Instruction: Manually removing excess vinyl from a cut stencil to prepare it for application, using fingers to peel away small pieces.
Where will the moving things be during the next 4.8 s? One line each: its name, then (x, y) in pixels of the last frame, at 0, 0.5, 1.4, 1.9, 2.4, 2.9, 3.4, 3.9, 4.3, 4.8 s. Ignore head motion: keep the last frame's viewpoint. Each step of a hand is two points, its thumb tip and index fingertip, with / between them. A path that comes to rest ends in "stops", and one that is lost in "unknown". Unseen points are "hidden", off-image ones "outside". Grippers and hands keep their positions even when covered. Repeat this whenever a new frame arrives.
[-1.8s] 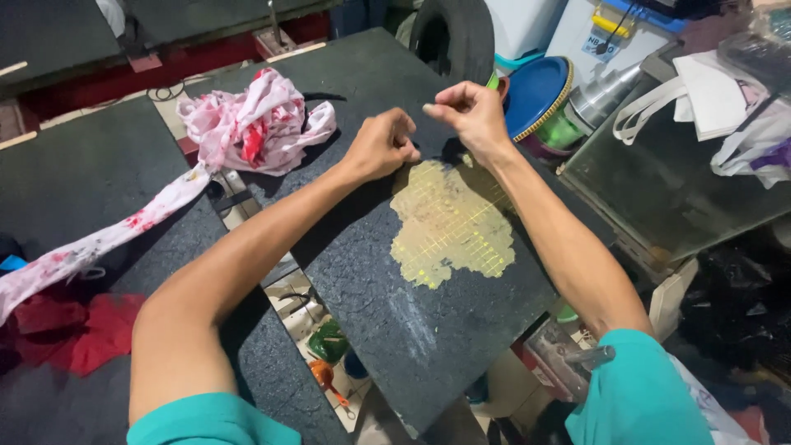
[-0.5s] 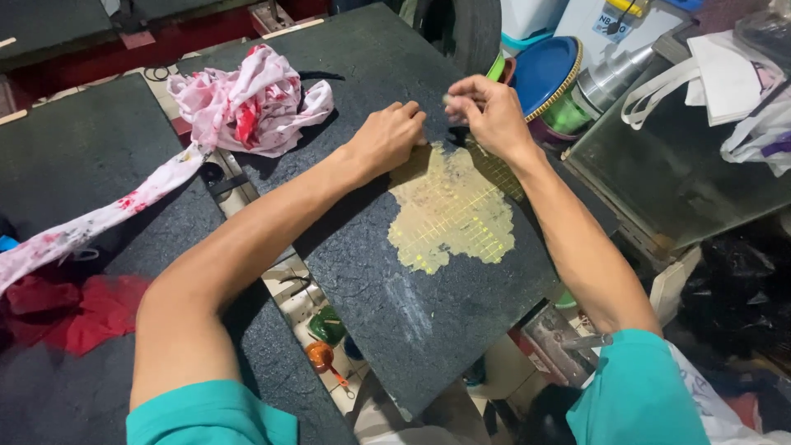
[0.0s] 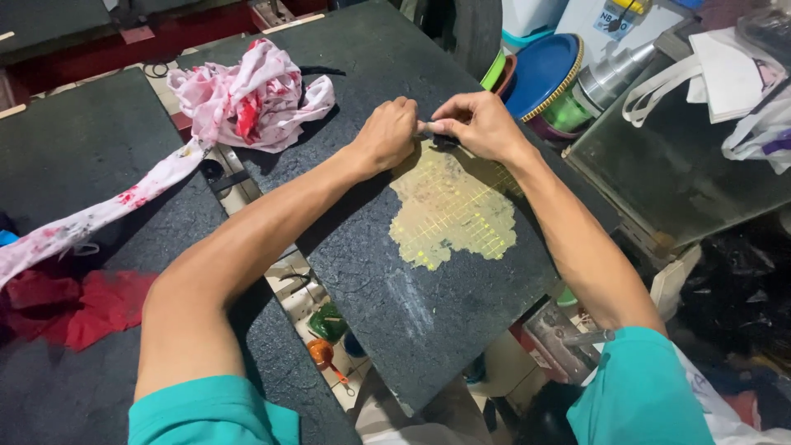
left hand: (421, 126)/(409, 122) (425, 129)/(416, 131) (423, 120)/(418, 121) (380, 64)/(377, 81) (382, 71)/(380, 85) (401, 83)/(399, 82) (429, 131)/(422, 123) (426, 121)/(417, 122) (423, 112)/(420, 94) (413, 101)/(415, 91)
right hand: (432, 127)/(431, 116) (441, 111)/(441, 104) (413, 144)/(420, 122) (410, 131)/(411, 134) (409, 120)/(412, 131) (442, 87)/(447, 88) (446, 109)/(450, 95) (419, 145)/(430, 129) (414, 135)/(420, 127) (421, 115)/(427, 124)

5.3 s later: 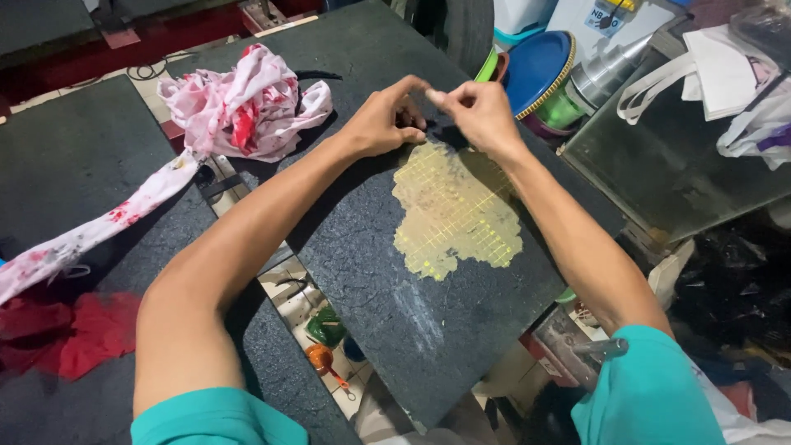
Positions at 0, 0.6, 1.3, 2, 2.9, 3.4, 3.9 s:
left hand: (424, 137)/(433, 98) (436, 137)/(430, 129) (440, 138)/(434, 135) (433, 125)/(431, 122) (408, 70)/(407, 84) (407, 108)/(422, 94) (436, 134)/(428, 132)
right hand: (432, 101)/(438, 108) (453, 123)/(448, 111) (453, 123)/(455, 109) (428, 150)/(440, 126) (435, 123)/(443, 131) (426, 116)/(439, 123) (452, 85)/(466, 89)

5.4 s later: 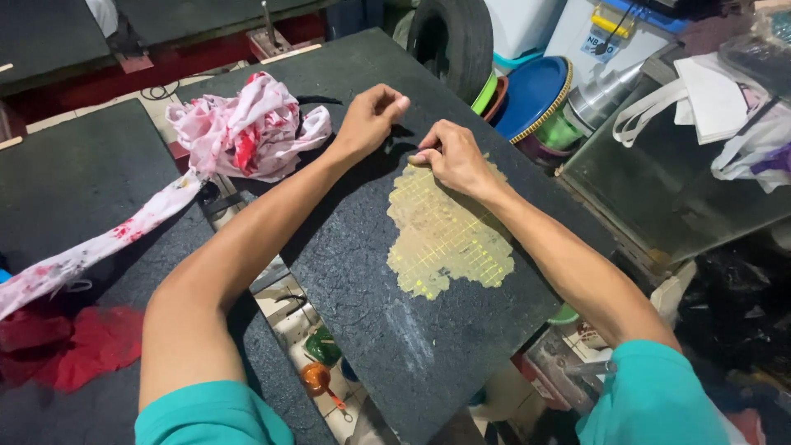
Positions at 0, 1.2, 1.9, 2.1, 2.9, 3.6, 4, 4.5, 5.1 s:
left hand: (409, 98)/(405, 103) (420, 153)/(410, 146) (417, 153)/(407, 148) (411, 152)/(406, 146) (406, 158)/(405, 146) (405, 123)/(405, 122) (413, 124)/(412, 122) (421, 119)/(417, 120) (426, 127)/(423, 125)
right hand: (418, 155)/(423, 149) (436, 128)/(440, 118) (436, 142)/(438, 124) (438, 139)/(439, 120) (432, 138)/(427, 128) (409, 163)/(408, 148) (423, 115)/(446, 122) (404, 145)/(412, 111) (415, 133)/(424, 115)

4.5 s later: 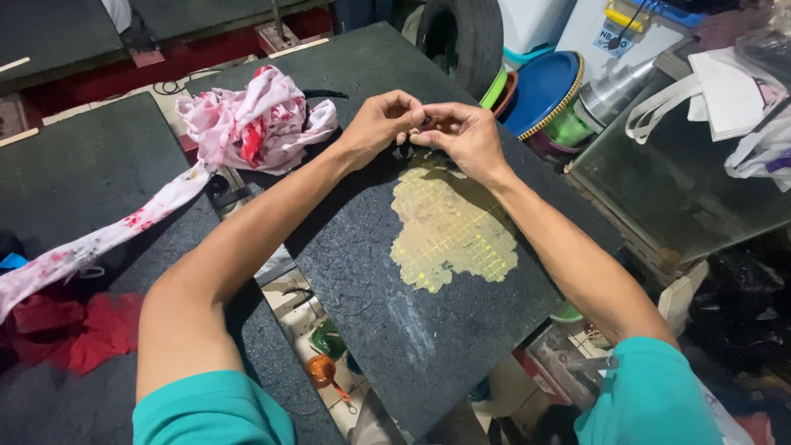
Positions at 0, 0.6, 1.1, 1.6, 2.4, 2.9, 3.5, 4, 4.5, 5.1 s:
small dark wad of peeled vinyl: (426, 120) (431, 118) hidden hidden hidden hidden (458, 202) (462, 226) (510, 274) (513, 282)
left hand: (426, 112)/(422, 113) (431, 119)/(428, 117) (418, 129)/(417, 124) (412, 148)/(413, 149) (406, 149)/(405, 147) (374, 232)/(401, 214) (396, 208)/(390, 211) (395, 208)/(389, 215) (371, 203)/(388, 215) (384, 203)/(392, 215)
right hand: (408, 137)/(416, 104) (419, 126)/(429, 108) (434, 114)/(426, 118) (434, 135)/(439, 132) (434, 141)/(443, 144) (473, 85)/(464, 87) (449, 213)/(444, 191) (447, 235)/(447, 221) (492, 283)/(485, 264) (496, 284)/(494, 268)

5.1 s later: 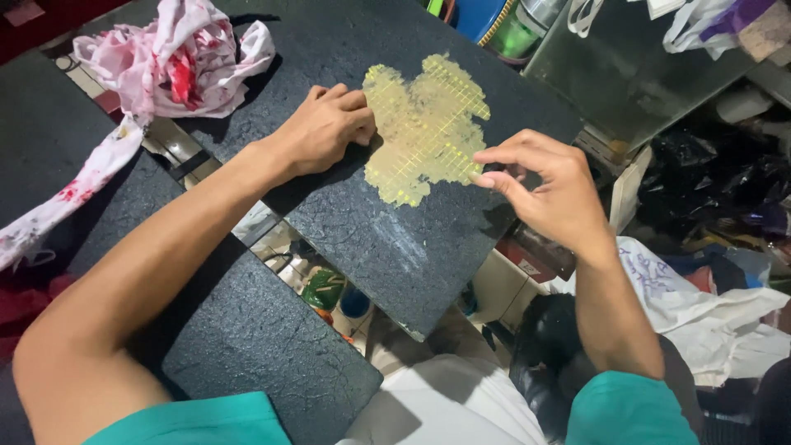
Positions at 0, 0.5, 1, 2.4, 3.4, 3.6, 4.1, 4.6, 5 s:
small dark wad of peeled vinyl: (497, 168) (476, 167) (421, 116) (485, 119) stops
left hand: (349, 128)/(361, 139) (359, 121)/(367, 118) (377, 112)/(400, 107) (363, 136)/(370, 128) (365, 134)/(362, 135) (363, 147)/(362, 138) (364, 133)/(354, 139) (364, 138)/(360, 140) (357, 136)/(353, 140)
right hand: (480, 174)/(476, 159) (461, 174)/(452, 153) (415, 123)/(420, 108) (444, 100)/(446, 107) (456, 95)/(453, 89) stops

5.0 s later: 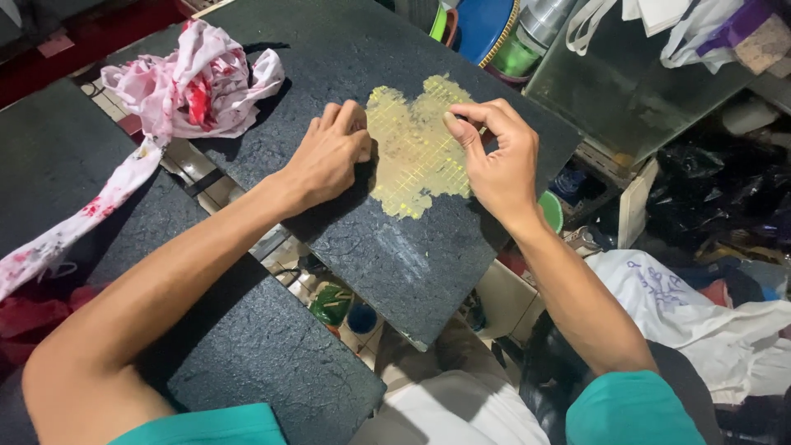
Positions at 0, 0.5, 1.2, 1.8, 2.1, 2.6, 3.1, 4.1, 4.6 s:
left hand: (361, 153)/(358, 157) (370, 150)/(367, 146) (365, 157)/(362, 161) (377, 160)/(367, 161) (372, 154)/(363, 160) (371, 153)/(371, 147) (372, 159)/(367, 160) (369, 157)/(367, 159) (352, 168)/(365, 160)

